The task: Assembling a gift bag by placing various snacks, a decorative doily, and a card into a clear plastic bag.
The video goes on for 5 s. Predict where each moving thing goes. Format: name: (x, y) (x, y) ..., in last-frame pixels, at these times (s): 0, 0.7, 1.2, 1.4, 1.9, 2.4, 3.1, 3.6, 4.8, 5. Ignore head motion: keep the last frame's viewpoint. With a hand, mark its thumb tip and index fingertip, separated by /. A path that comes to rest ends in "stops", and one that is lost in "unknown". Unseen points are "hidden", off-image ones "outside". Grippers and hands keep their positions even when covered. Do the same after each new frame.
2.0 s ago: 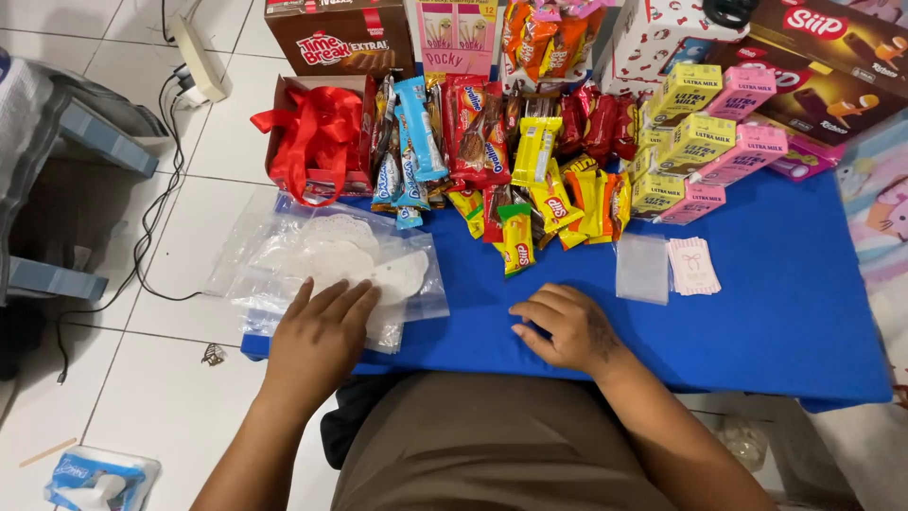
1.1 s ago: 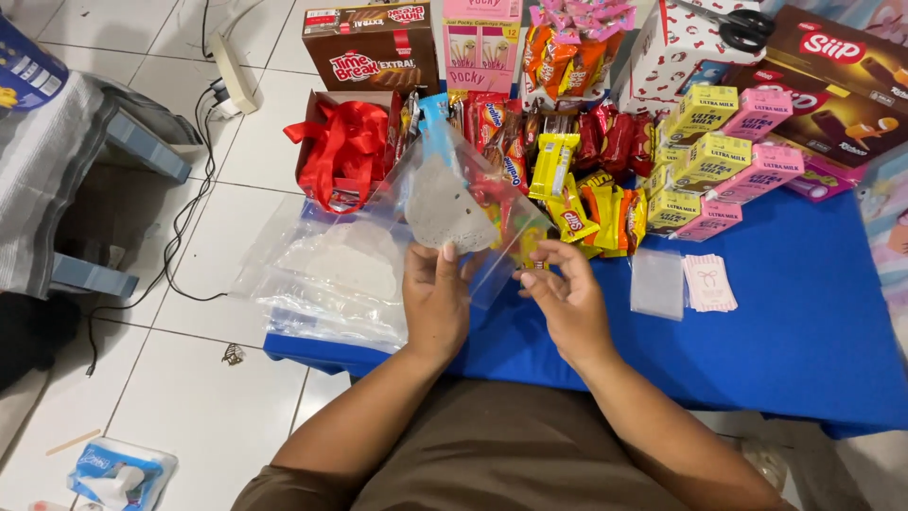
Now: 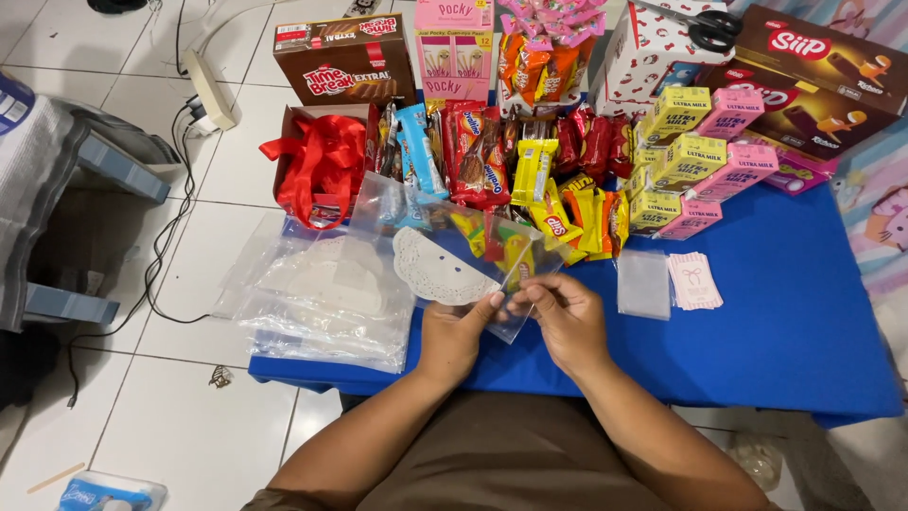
clear plastic bag: (454, 255) (452, 251) (456, 279) (462, 298) (475, 278) (436, 287) (364, 279) (443, 277) (453, 349) (457, 343)
folded white paper doily: (440, 270) (438, 267) (449, 300) (455, 309) (459, 295) (440, 314) (523, 313) stops
left hand: (506, 292)/(504, 302) (499, 294)/(500, 303) (510, 301)/(504, 290) (507, 298)/(507, 286) (520, 313)/(489, 287) (460, 388)/(461, 252) (392, 311)/(333, 244) (465, 335)/(427, 250) (385, 320)/(393, 295) (384, 381)/(381, 315)
right hand: (530, 286)/(525, 280) (527, 294)/(547, 266) (522, 297)/(515, 281) (523, 295)/(515, 294) (543, 303)/(544, 320) (514, 341)/(487, 329) (568, 292)/(574, 279) (481, 390)/(475, 362) (495, 407)/(477, 373) (517, 403)/(498, 360)

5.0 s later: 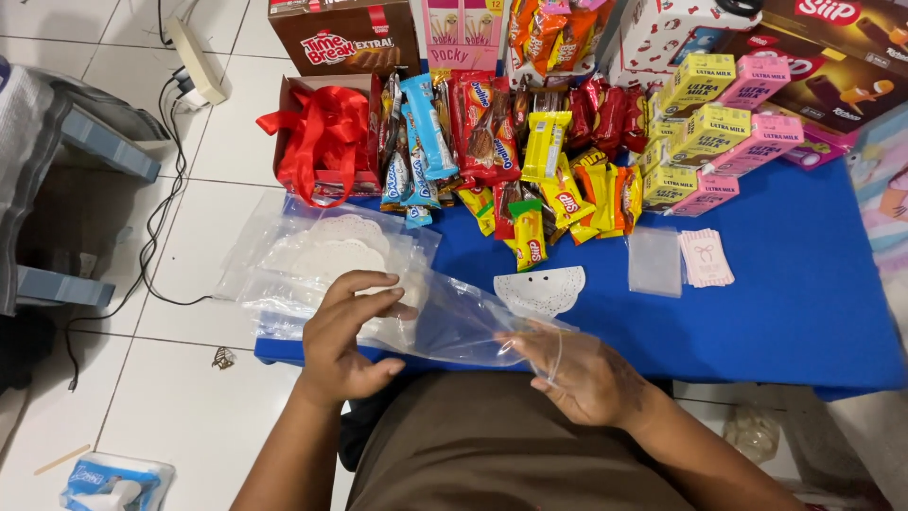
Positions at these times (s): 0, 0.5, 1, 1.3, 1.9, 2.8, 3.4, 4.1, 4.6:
clear plastic bag: (475, 324) (479, 313) (482, 314) (487, 310) (492, 330) (487, 317) (483, 310) (490, 320) (482, 294)
left hand: (403, 363)/(397, 295) (416, 334)/(373, 279) (409, 296)/(424, 269) (416, 312)/(421, 288) (416, 291)/(419, 294) (402, 279)/(395, 299) (389, 285)/(397, 284) (408, 273)/(389, 294) (392, 261)/(397, 278)
right hand: (535, 382)/(517, 340) (528, 372)/(513, 347) (525, 371)/(500, 357) (553, 375)/(529, 336) (522, 386)/(500, 347) (526, 371)/(502, 352) (521, 377)/(498, 356) (518, 379)/(492, 359) (513, 384)/(498, 304)

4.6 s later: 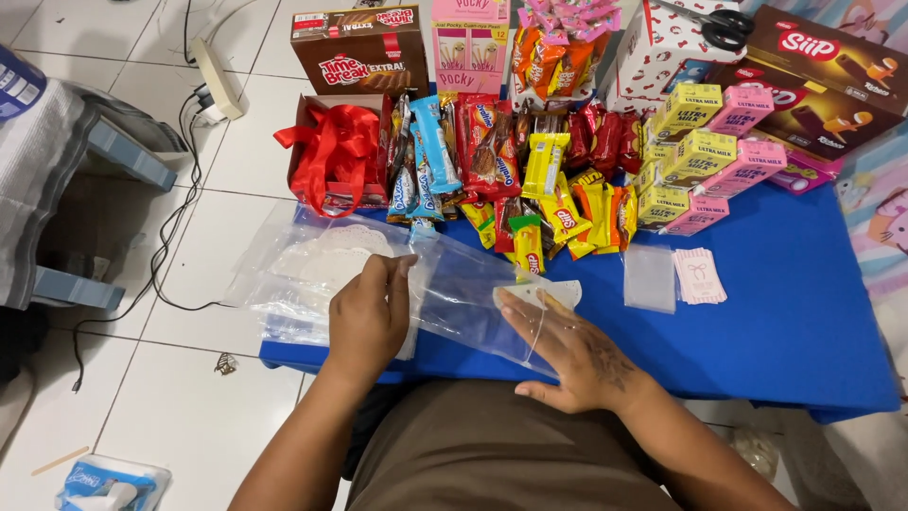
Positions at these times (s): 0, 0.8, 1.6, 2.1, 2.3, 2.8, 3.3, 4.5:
clear plastic bag: (482, 301) (463, 317) (471, 293) (479, 284) (475, 287) (454, 274) (448, 251) (452, 266)
yellow Ultra Milk carton: (698, 158) (698, 158) (698, 158) (698, 158) (698, 158) (698, 158) (692, 159) (497, 310)
left hand: (398, 267)/(402, 283) (402, 269)/(407, 276) (422, 280)/(387, 222) (458, 303)/(432, 235) (460, 294)/(435, 241) (415, 272)/(401, 228) (400, 240)/(402, 205) (453, 283)/(456, 245)
right hand: (510, 389)/(497, 311) (508, 395)/(486, 343) (529, 371)/(497, 331) (540, 346)/(519, 336) (553, 340)/(548, 329) (706, 177)/(722, 128) (699, 170)/(703, 137) (527, 316)/(515, 327)

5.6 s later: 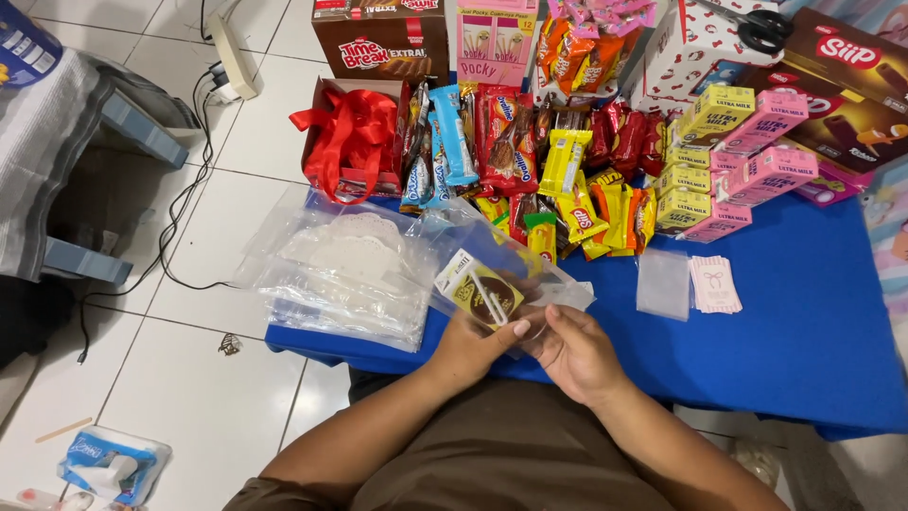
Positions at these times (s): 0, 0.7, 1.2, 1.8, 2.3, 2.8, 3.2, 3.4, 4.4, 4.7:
clear plastic bag: (497, 277) (507, 299) (505, 299) (500, 303) (484, 300) (389, 276) (371, 277) (374, 278) (386, 245) (395, 241)
yellow Ultra Milk carton: (478, 291) (459, 291) (454, 297) (449, 293) (433, 289) (332, 281) (317, 277) (316, 278) (331, 242) (339, 238)
blue Dilan snack bar: (453, 135) (453, 135) (453, 135) (453, 135) (453, 135) (453, 135) (453, 135) (449, 128) (555, 239) (545, 249)
left hand: (541, 319)/(523, 277) (493, 293)/(482, 269) (455, 282)/(453, 259) (490, 295)/(472, 270) (474, 290)/(463, 275) (362, 264)/(358, 254) (344, 262)/(347, 253) (345, 264)/(347, 256) (346, 224)/(359, 231) (355, 220)/(369, 229)
right hand: (551, 308)/(524, 320) (559, 347)/(518, 293) (561, 336)/(519, 292) (541, 347)/(505, 292) (529, 337)/(490, 284) (517, 258)/(504, 255) (469, 174)/(442, 163) (468, 171)/(451, 167) (610, 247)/(616, 240) (595, 257)/(599, 249)

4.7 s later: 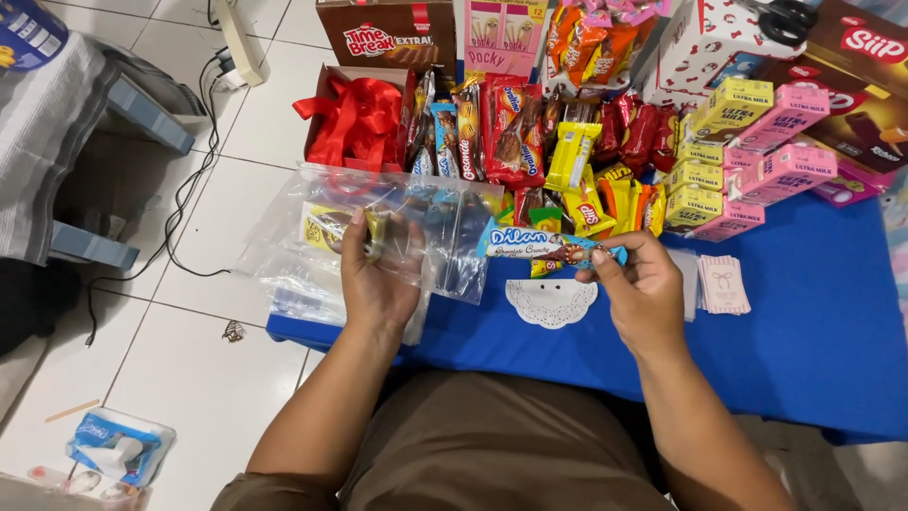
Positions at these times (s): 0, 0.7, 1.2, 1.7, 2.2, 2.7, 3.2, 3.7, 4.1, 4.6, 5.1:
clear plastic bag: (397, 234) (434, 256) (436, 253) (431, 257) (455, 262) (482, 274) (525, 293) (519, 289) (524, 304) (521, 288) (513, 282)
yellow Ultra Milk carton: (340, 230) (379, 242) (376, 240) (372, 250) (396, 252) (427, 270) (470, 295) (464, 301) (467, 312) (461, 302) (455, 300)
blue Dilan snack bar: (550, 246) (481, 280) (482, 283) (490, 296) (515, 268) (517, 268) (558, 292) (549, 272) (536, 297) (527, 274) (523, 258)
left hand: (357, 212)/(371, 221) (413, 234)/(426, 230) (411, 231)/(421, 230) (407, 243)/(402, 235) (434, 256)/(425, 234) (467, 275)/(459, 250) (433, 281)/(441, 242) (448, 275)/(451, 262) (467, 296)/(456, 274) (454, 274)/(440, 264) (437, 270)/(431, 259)
right hand: (600, 255)/(605, 248) (517, 304)/(514, 310) (543, 297)/(552, 276) (529, 316)/(532, 298) (554, 293)/(557, 293) (576, 306)/(547, 255) (580, 314)/(556, 281) (595, 298)/(586, 264) (581, 321)/(553, 289) (594, 304)/(599, 280) (594, 285)/(605, 259)

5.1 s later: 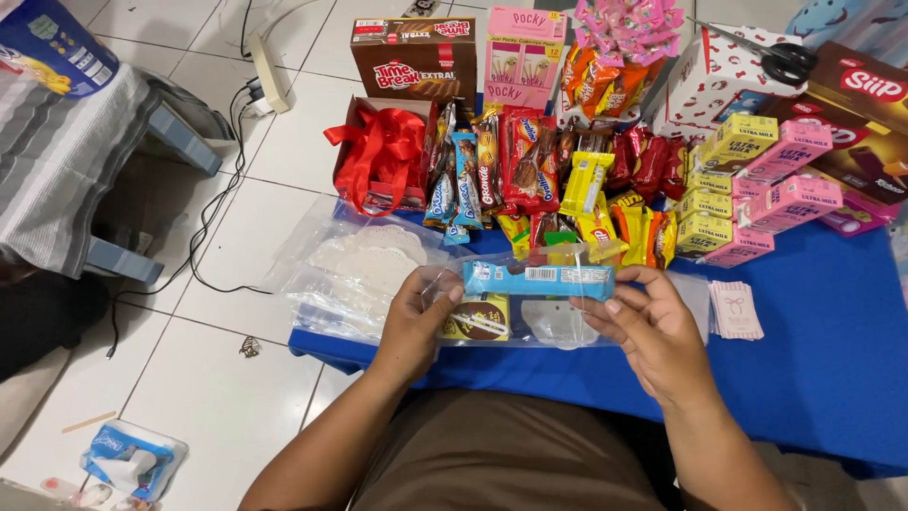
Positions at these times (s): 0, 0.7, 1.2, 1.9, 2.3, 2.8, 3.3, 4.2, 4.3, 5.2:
clear plastic bag: (532, 301) (526, 316) (548, 317) (552, 324) (562, 317) (569, 336) (567, 331) (490, 250) (460, 237) (422, 232)
yellow Ultra Milk carton: (475, 317) (475, 330) (501, 323) (500, 335) (509, 329) (522, 346) (519, 344) (458, 292) (432, 282) (404, 279)
blue Dilan snack bar: (539, 278) (522, 296) (543, 298) (531, 305) (538, 295) (545, 314) (536, 309) (458, 251) (426, 236) (393, 236)
left hand: (459, 287)/(452, 278) (460, 300)/(459, 282) (450, 264)/(394, 186) (500, 307)/(487, 283) (505, 295)/(493, 280) (525, 320)/(514, 294) (521, 314)/(514, 299) (438, 265)/(429, 259) (401, 258)/(394, 253) (377, 259)/(386, 256)
right hand: (611, 305)/(621, 280) (582, 340)/(563, 309) (619, 339)/(586, 313) (592, 353)/(563, 324) (610, 340)/(584, 320) (610, 366)/(581, 333) (607, 349)/(576, 322) (639, 291)/(634, 269) (621, 296)/(614, 279) (571, 297)/(562, 288)

